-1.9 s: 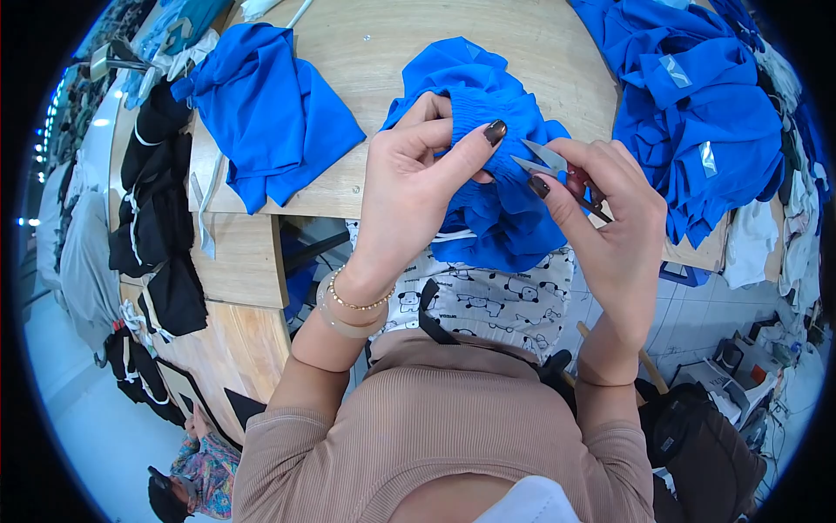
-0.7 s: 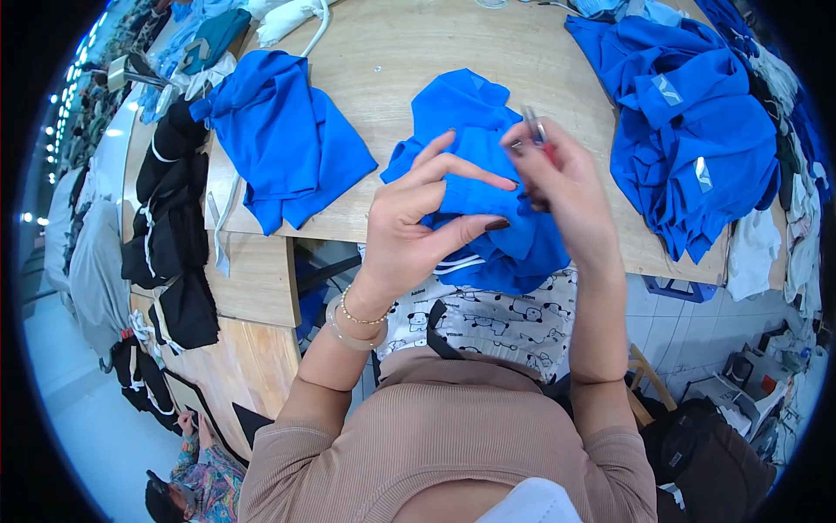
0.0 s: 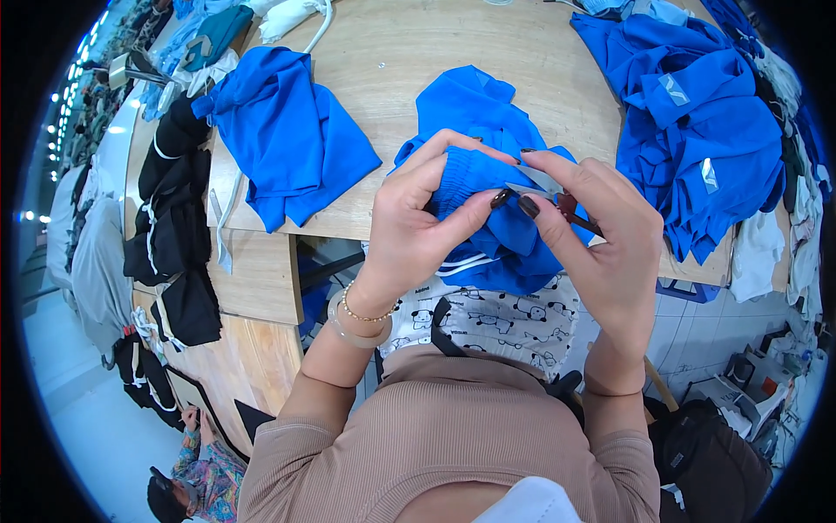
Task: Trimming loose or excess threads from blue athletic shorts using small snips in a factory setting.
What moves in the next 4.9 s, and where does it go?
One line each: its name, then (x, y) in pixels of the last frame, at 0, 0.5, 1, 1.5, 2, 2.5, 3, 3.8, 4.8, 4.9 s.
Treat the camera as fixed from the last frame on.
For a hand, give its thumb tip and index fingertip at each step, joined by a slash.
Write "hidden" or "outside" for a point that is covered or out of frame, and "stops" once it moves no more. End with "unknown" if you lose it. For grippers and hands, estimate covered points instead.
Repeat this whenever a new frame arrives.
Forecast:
blue athletic shorts with white drawstring: (481, 180) (494, 183) (505, 200) (507, 192) (497, 186) (504, 190) (498, 191) (495, 188) stops
red-handled thread snips: (559, 201) (557, 184) (645, 147) (636, 119) (616, 105) (555, 125) (581, 195) (569, 198) (562, 198) (558, 195)
left hand: (493, 198)/(502, 172) (477, 160)/(494, 147) (478, 215)/(491, 140) (492, 231)/(501, 200) (475, 155)/(483, 154) (500, 213)/(502, 191) (486, 192)/(508, 177) (483, 179)/(499, 167) stops
right hand: (535, 206)/(537, 167) (522, 180)/(530, 146) (598, 131)/(587, 128) (597, 102)/(591, 99) (574, 98)/(568, 96) (521, 130)/(518, 127) (558, 212)/(565, 160) (546, 210)/(550, 162) (542, 203)/(543, 153) (538, 203)/(541, 152)

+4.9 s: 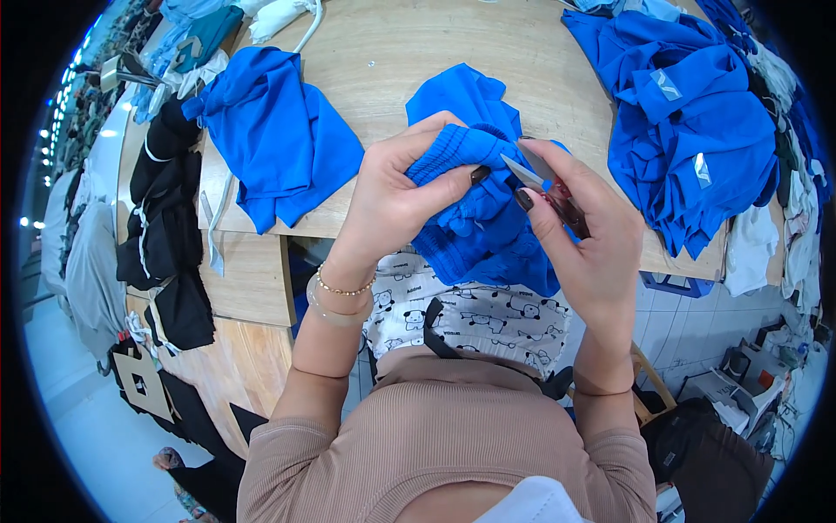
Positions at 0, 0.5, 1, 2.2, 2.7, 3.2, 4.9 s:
red-handled thread snips: (551, 191) (547, 189) (539, 197) (562, 187) (558, 186) (558, 186) (584, 171)
left hand: (472, 175)/(489, 161) (486, 173)/(493, 163) (475, 160)/(485, 155) (494, 180)/(499, 161) (493, 179)/(502, 157) unknown
right hand: (531, 199)/(534, 148) (515, 196)/(528, 144) (518, 200)/(527, 155) (557, 192)/(552, 154) (554, 190)/(545, 152) (554, 192)/(543, 154) (549, 174)/(557, 149)

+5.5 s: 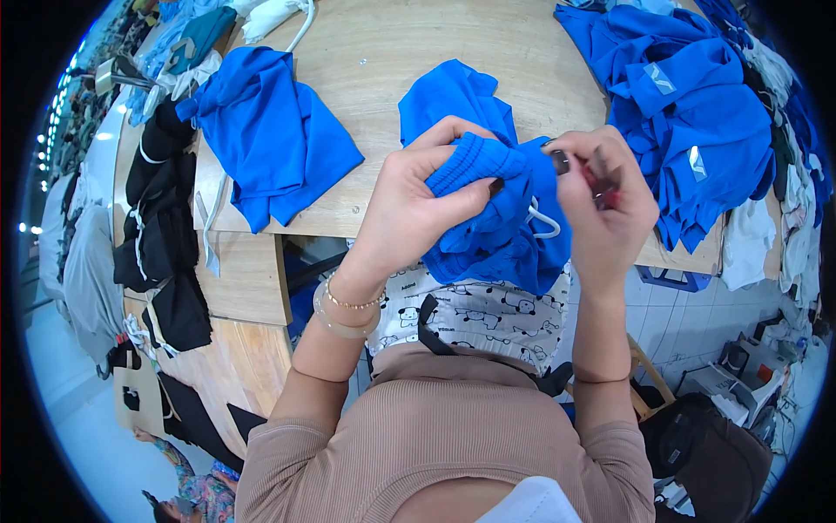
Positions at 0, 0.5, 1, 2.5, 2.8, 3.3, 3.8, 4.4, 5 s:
red-handled thread snips: (601, 186) (566, 190) (562, 197) (554, 196) (554, 193) (547, 188) (539, 184) (542, 190) (558, 192)
right hand: (553, 172)/(554, 157) (558, 194)/(560, 156) (550, 201)/(547, 161) (550, 201)/(540, 161) (546, 198)/(537, 157) (531, 190)/(532, 149) (539, 186)/(537, 143) (526, 184)/(533, 148) (541, 202)/(542, 154)

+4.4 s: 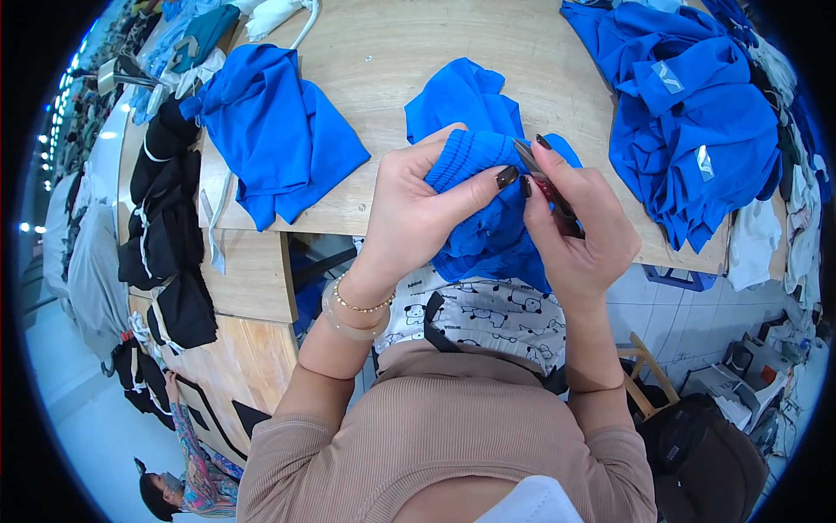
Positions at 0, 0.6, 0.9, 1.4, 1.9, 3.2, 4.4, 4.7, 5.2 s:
red-handled thread snips: (549, 188) (565, 191) (559, 191) (555, 189) (554, 186) (564, 188) (563, 186) (548, 185) (578, 177)
right hand: (533, 183)/(540, 147) (548, 201)/(549, 153) (547, 199)/(546, 152) (543, 198)/(542, 151) (531, 197)/(543, 146) (553, 198)/(549, 149) (543, 197)/(549, 150) (544, 186)/(543, 149) (563, 176)/(588, 125)

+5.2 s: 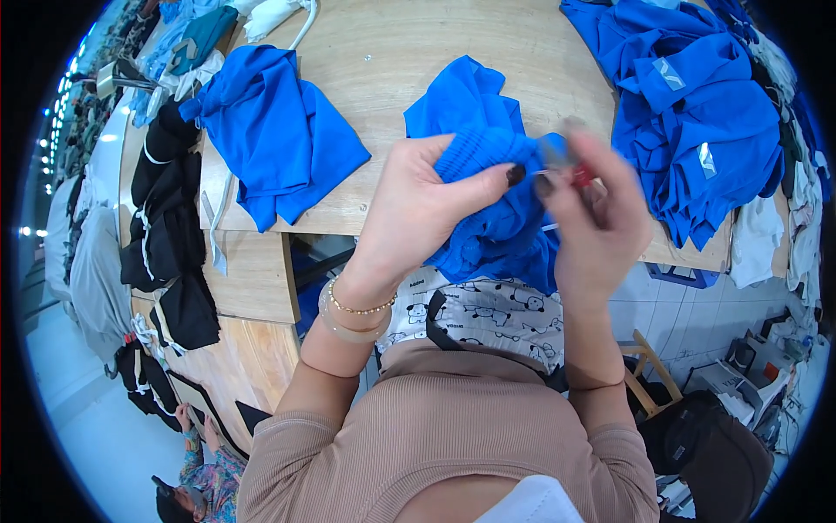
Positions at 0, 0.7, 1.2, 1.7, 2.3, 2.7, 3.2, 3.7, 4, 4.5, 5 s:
red-handled thread snips: (580, 177) (561, 187) (559, 184) (568, 192) (561, 187) (613, 164) (594, 166) (597, 155) (576, 186) stops
left hand: (510, 181)/(516, 172) (498, 181)/(505, 165) (498, 178)/(506, 167) (500, 183)/(509, 172) (497, 183)/(509, 169) (516, 198)/(524, 193) (510, 194)/(510, 181) (497, 183)/(497, 172) (498, 181)/(503, 167) (496, 184)/(503, 169) (503, 182)/(507, 169)
right hand: (565, 175)/(590, 123) (551, 196)/(547, 150) (547, 194)/(540, 149) (558, 197)/(554, 149) (552, 194)/(544, 147) (578, 171)/(608, 112) (535, 157)/(547, 161) (558, 166)/(571, 154) (561, 188)/(565, 170) (566, 186)/(565, 168) (557, 177)/(555, 162)

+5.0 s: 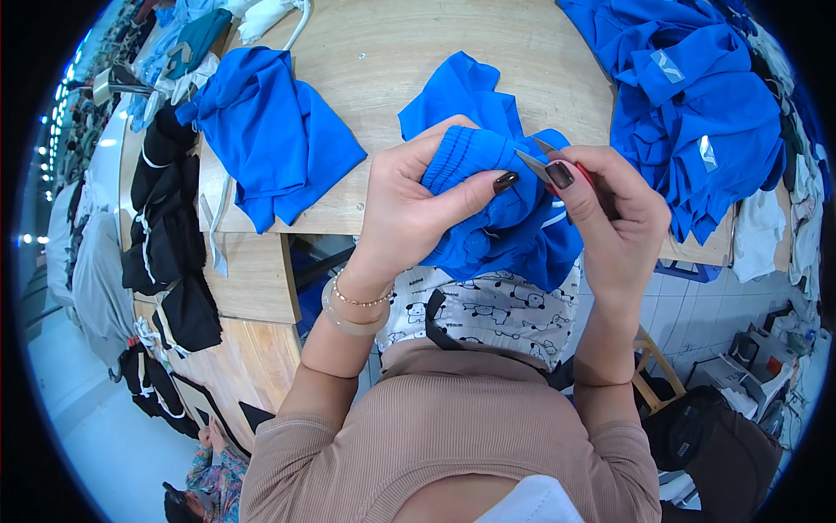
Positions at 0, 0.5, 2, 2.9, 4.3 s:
red-handled thread snips: (567, 182) (610, 150) (563, 178) (545, 164) (586, 174)
right hand: (553, 174)/(551, 159) (610, 141)/(596, 133) (551, 179)/(554, 164) (545, 153)/(546, 145) (575, 164)/(578, 152)

